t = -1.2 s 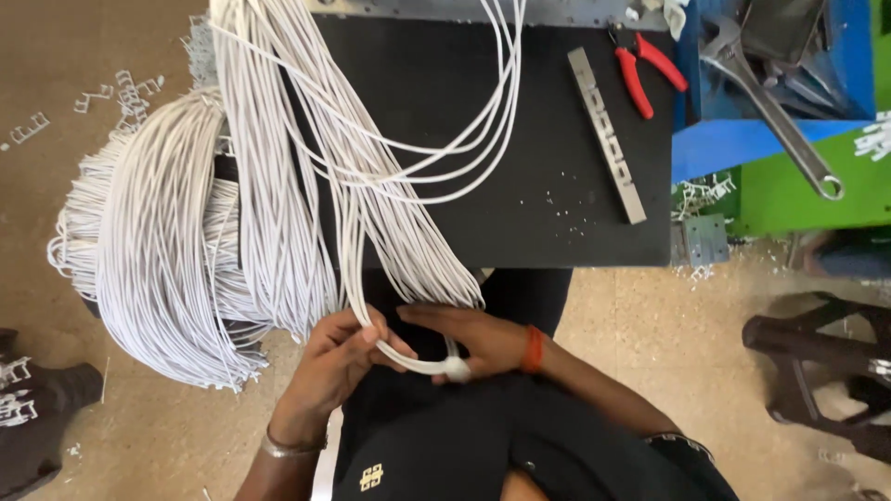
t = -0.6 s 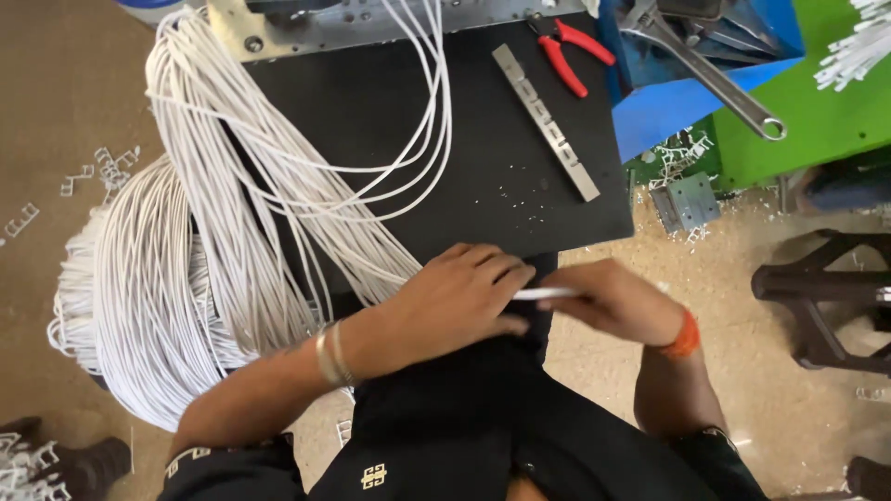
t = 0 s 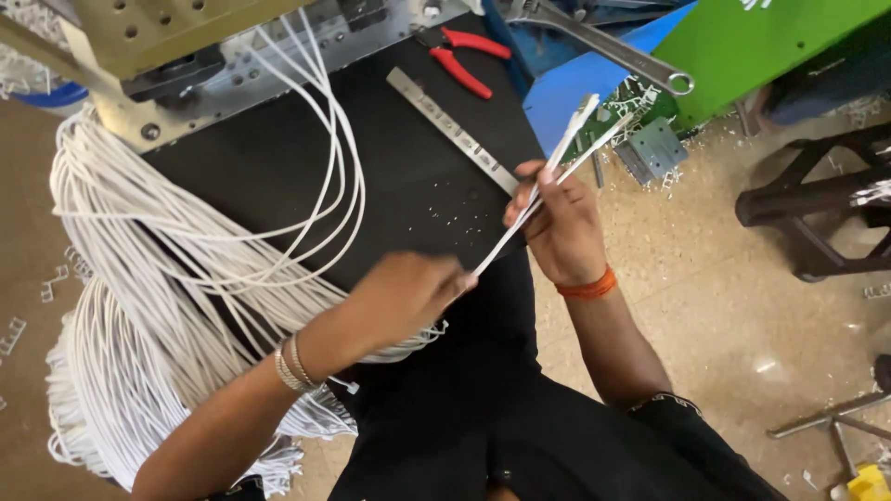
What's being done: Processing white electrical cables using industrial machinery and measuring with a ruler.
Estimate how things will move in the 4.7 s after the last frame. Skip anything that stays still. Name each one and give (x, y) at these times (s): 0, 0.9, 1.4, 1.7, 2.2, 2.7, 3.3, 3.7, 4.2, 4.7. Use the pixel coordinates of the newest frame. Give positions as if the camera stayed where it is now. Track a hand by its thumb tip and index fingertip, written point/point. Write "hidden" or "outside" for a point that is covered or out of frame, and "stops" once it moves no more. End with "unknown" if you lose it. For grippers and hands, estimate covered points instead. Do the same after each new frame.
white USB cable: (482, 266) (457, 252) (395, 263) (392, 263) (395, 256) stops
white USB cable: (483, 266) (495, 266) (489, 263) (491, 261) (495, 250) (399, 257) stops
white USB cable: (484, 266) (502, 264) (496, 260) (497, 258) (498, 249) (503, 251) (494, 259) (491, 259) (489, 263) (497, 251)
left hand: (471, 273)/(447, 282) (487, 107)/(493, 66) (422, 103)/(417, 103) (421, 95)/(412, 98) (550, 140)/(561, 108) (437, 107)/(431, 109) (448, 111)/(443, 117) (441, 108)/(441, 111) (444, 107)/(444, 107) (454, 107)/(452, 107)
right hand: (550, 178)/(521, 176) (542, 194)/(520, 182) (539, 184)/(510, 194) (538, 185)/(509, 193) (528, 191)/(503, 184) (536, 184)/(509, 207) (514, 190)/(493, 212) (514, 187)/(494, 212) (509, 190)/(494, 215) (517, 183)/(500, 205)

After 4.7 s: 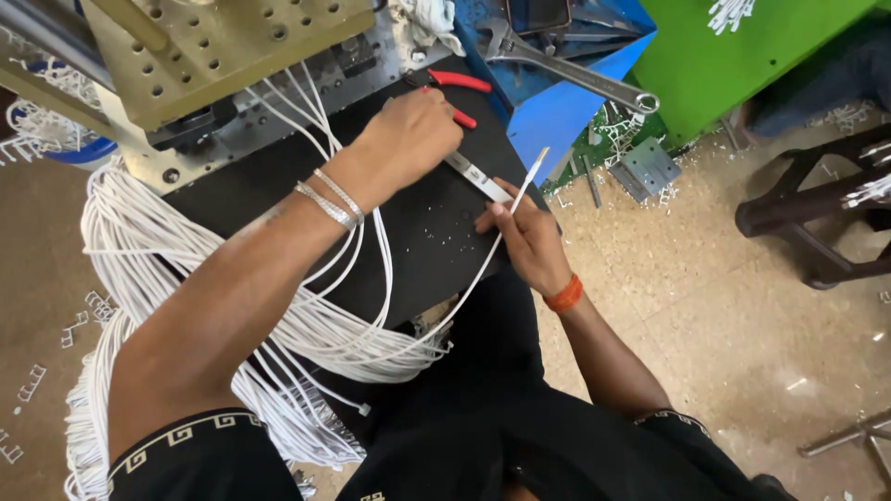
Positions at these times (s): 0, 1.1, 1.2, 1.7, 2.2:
white USB cable: (483, 269) (396, 266) stops
left hand: (435, 139)/(434, 139) (459, 139)/(462, 133) (444, 147)/(442, 147) (450, 152)/(448, 152) (451, 153)/(448, 158)
right hand: (497, 204)/(484, 225) (494, 199)/(506, 177) stops

